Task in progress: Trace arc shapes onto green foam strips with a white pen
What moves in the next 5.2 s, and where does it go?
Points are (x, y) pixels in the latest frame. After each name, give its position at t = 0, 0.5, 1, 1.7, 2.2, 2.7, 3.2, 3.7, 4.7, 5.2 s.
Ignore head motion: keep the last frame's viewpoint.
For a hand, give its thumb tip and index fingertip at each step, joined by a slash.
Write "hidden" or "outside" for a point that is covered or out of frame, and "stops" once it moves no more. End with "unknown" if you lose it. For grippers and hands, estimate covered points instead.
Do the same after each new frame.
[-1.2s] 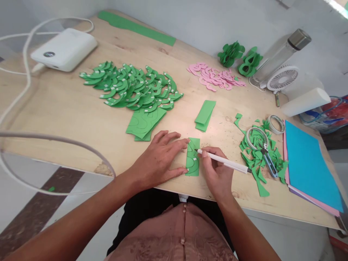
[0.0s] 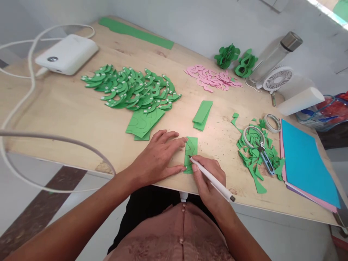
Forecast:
white pen: (213, 179) (215, 170) (212, 170) (212, 171) (214, 173) (216, 174) (218, 176) (219, 178) stops
right hand: (196, 167)/(190, 162) (195, 162)/(191, 159) (193, 161)/(188, 160) (194, 161)/(189, 161) (196, 162)/(191, 161) (198, 164)/(194, 162) (199, 165)/(194, 164) (199, 167)/(194, 166) (200, 169)/(194, 169) (199, 169)/(194, 170)

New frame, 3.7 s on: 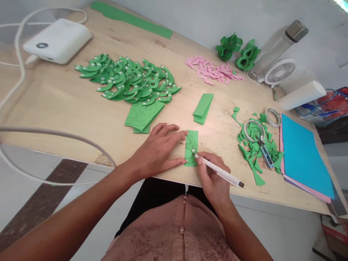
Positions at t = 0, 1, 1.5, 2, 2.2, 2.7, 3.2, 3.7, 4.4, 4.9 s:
white pen: (219, 170) (219, 173) (219, 173) (217, 174) (216, 174) (212, 172) (228, 172) (224, 181) (208, 187) (218, 185)
left hand: (184, 158)/(190, 137) (184, 158)/(189, 135) (185, 158)/(188, 135) (184, 158)/(188, 136) (184, 158)/(189, 137) (184, 156)/(188, 137) (184, 158)/(189, 138) (185, 154)/(188, 139) (185, 165)/(185, 163) (179, 164)/(180, 163)
right hand: (200, 159)/(195, 159) (201, 161)/(195, 162) (200, 162)/(195, 162) (198, 163)/(193, 164) (197, 162)/(191, 164) (193, 161)/(189, 163) (206, 161)/(200, 158) (213, 166)/(207, 155) (200, 170)/(194, 160) (210, 169)/(206, 159)

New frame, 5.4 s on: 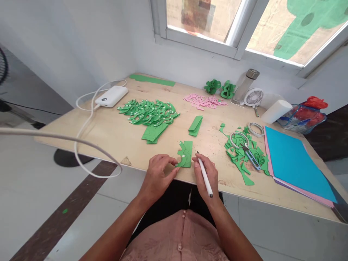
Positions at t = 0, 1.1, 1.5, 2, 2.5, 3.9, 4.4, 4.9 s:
white pen: (204, 175) (220, 173) (220, 173) (219, 175) (220, 174) (207, 173) (205, 176) (201, 175)
green arc-shaped template: (182, 154) (202, 154) (202, 153) (202, 154) (202, 154) (192, 157) stops
folded green strip with traced arcs: (186, 154) (157, 130) (151, 129) stops
plain folded green strip: (196, 124) (196, 124) (196, 124) (195, 123) (188, 129) (189, 158) stops
left hand: (176, 167)/(176, 165) (162, 144)/(170, 143) (171, 139)/(176, 136) (189, 128)/(190, 129) (179, 131)/(179, 134) (181, 162)/(189, 159) stops
right hand: (197, 163)/(195, 157) (205, 157)/(208, 154) (206, 157)/(208, 155) (206, 159)/(208, 156) (207, 158)/(209, 155) (197, 158)/(195, 156) (198, 161)/(194, 155) (195, 164)/(189, 158)

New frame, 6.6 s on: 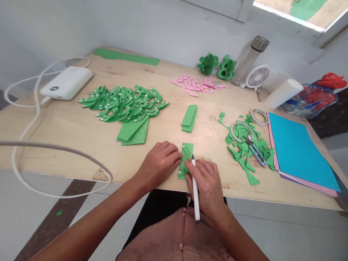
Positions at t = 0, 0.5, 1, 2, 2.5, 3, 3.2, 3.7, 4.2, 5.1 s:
left hand: (181, 157)/(181, 161) (179, 157)/(181, 160) (178, 157)/(180, 159) (179, 158)/(180, 160) (181, 160)/(180, 161) (181, 167)/(180, 161) (181, 173)/(180, 162) (180, 173)/(180, 161) (180, 173)/(181, 162) (176, 169)/(180, 162)

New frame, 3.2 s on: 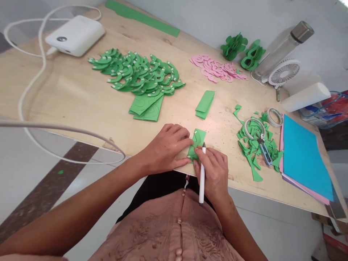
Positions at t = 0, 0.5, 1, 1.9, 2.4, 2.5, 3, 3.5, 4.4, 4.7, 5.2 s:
left hand: (190, 158)/(191, 147) (189, 158)/(191, 147) (189, 158)/(192, 147) (187, 153)/(192, 147) (187, 154)/(191, 147) (187, 154)/(191, 147) (186, 148)/(191, 147) stops
right hand: (197, 160)/(193, 151) (196, 160)/(193, 151) (197, 160)/(193, 151) (197, 160)/(192, 151) (198, 160)/(194, 153) (198, 161)/(193, 155) (196, 162)/(192, 157) stops

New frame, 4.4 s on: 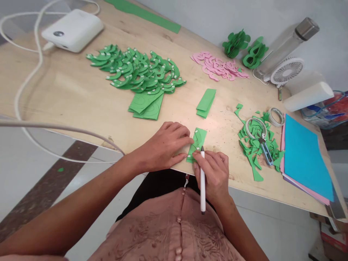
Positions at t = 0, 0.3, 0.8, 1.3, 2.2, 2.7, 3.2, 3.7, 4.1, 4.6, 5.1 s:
white pen: (203, 181) (203, 181) (202, 181) (202, 181) (202, 182) (211, 179) (207, 172) (205, 172) (205, 173) (206, 173) (209, 173)
left hand: (186, 152)/(192, 146) (186, 152)/(192, 146) (186, 150)/(192, 146) (186, 153)/(192, 149) (190, 152)/(195, 147) (189, 152)/(198, 143) stops
right hand: (196, 162)/(192, 157) (197, 162)/(192, 157) (197, 162)/(192, 157) (197, 161)/(192, 157) (197, 162)/(192, 157) (201, 159)/(195, 151) (198, 154)/(192, 147) stops

